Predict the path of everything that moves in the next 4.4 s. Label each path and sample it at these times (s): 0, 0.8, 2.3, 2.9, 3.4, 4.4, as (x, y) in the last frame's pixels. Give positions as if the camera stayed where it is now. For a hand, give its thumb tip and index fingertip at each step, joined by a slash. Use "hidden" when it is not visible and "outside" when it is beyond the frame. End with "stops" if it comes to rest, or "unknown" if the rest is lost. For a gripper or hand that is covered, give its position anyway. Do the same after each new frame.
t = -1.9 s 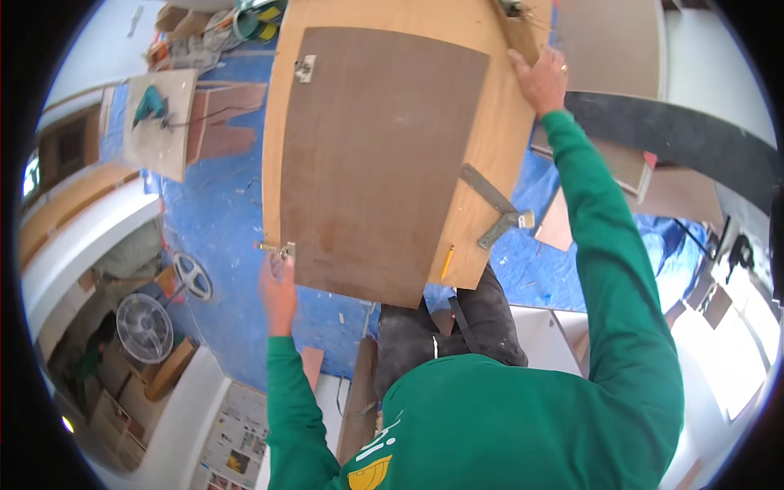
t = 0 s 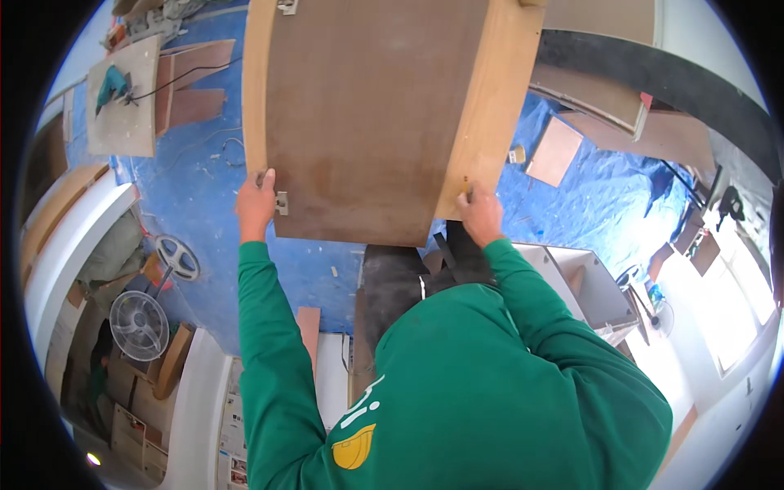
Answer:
brown cabinet door with hinges: (365, 110) (353, 135) (396, 114) (387, 113) (384, 100) (384, 100)
yellow pencil: (469, 194) (449, 110) (503, 200) (510, 183) (479, 232) (446, 248)
left hand: (272, 175)/(263, 173) (301, 235)/(291, 233) (231, 139)/(198, 147) (251, 151)/(229, 154) (441, 154)/(430, 110) (474, 144)/(480, 114)
right hand: (460, 195)/(471, 194) (447, 106)/(454, 110) (491, 196)/(488, 197) (502, 179)/(496, 184) (475, 232)/(472, 239) (450, 253)/(447, 251)

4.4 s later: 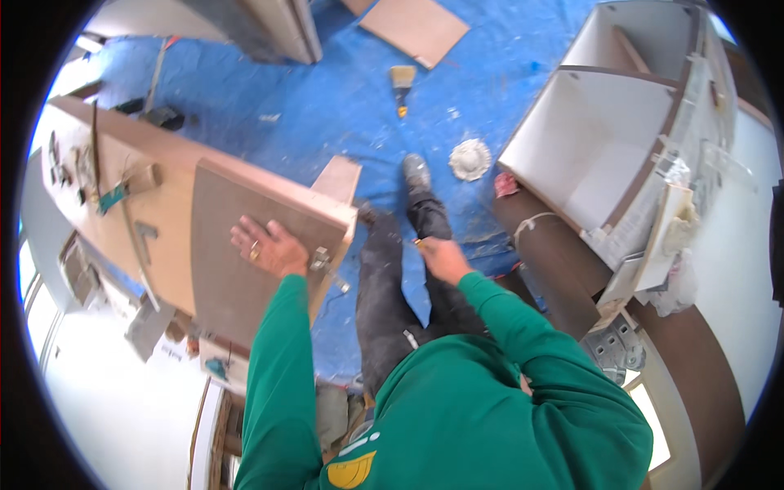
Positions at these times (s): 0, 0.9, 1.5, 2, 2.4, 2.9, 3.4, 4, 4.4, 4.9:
brown cabinet door with hinges: (257, 251) (257, 251) (257, 251) (257, 251) (257, 251) (270, 255) (274, 258) (276, 264) (279, 270) (279, 270)
yellow pencil: (420, 244) (472, 262) (481, 186) (480, 138) (395, 143) (305, 143) (291, 154) (303, 160) (326, 213) (205, 247)
thin wooden strip with white end: (137, 251) (137, 251) (137, 251) (137, 251) (137, 251) (137, 251) (137, 251) (137, 251) (137, 251) (158, 273)
left hand: (273, 224)/(243, 219) (288, 213)/(257, 203) (348, 306)/(346, 305) (376, 326)/(385, 321) (350, 353)/(355, 347) (269, 338)/(273, 336) (272, 332)/(276, 328) (270, 337)/(275, 334) (165, 300)/(153, 299) (175, 304)/(172, 300)
right hand: (424, 247)/(425, 245) (471, 261)/(472, 265) (487, 194)/(487, 187) (483, 152)/(491, 151) (403, 142)/(409, 145) (314, 144)/(325, 130) (297, 154)/(313, 146) (310, 166)/(322, 157) (338, 205)/(344, 196) (219, 236)/(215, 231)

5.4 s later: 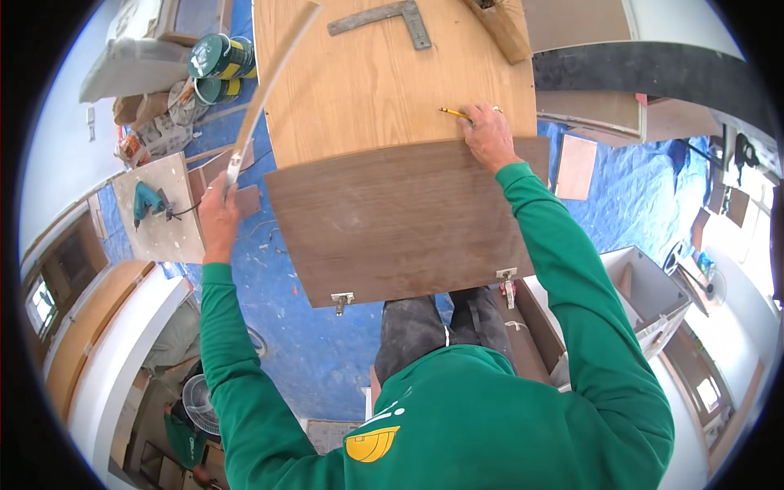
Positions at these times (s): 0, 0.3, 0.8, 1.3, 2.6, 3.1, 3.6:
wooden hand plane with teal blade: (496, 21) (496, 21) (496, 21) (495, 8) (550, 207) (539, 257) (529, 294)
yellow pencil: (458, 114) (481, 106) (488, 115) stops
thin wooden strip with white end: (263, 92) (342, 112) (349, 96) (343, 103) stops
left hand: (232, 186)/(226, 171) (262, 160)/(262, 142) (284, 141)/(279, 119) (501, 189)/(486, 160) (508, 197)/(492, 174) (514, 196)/(496, 172) (507, 191)/(490, 168)
right hand: (461, 120)/(463, 112) (482, 115)/(484, 105) (516, 165)/(529, 150) (494, 50)/(519, 34) (534, 231)/(538, 226) (539, 148)/(544, 140) (516, 311)/(521, 305)

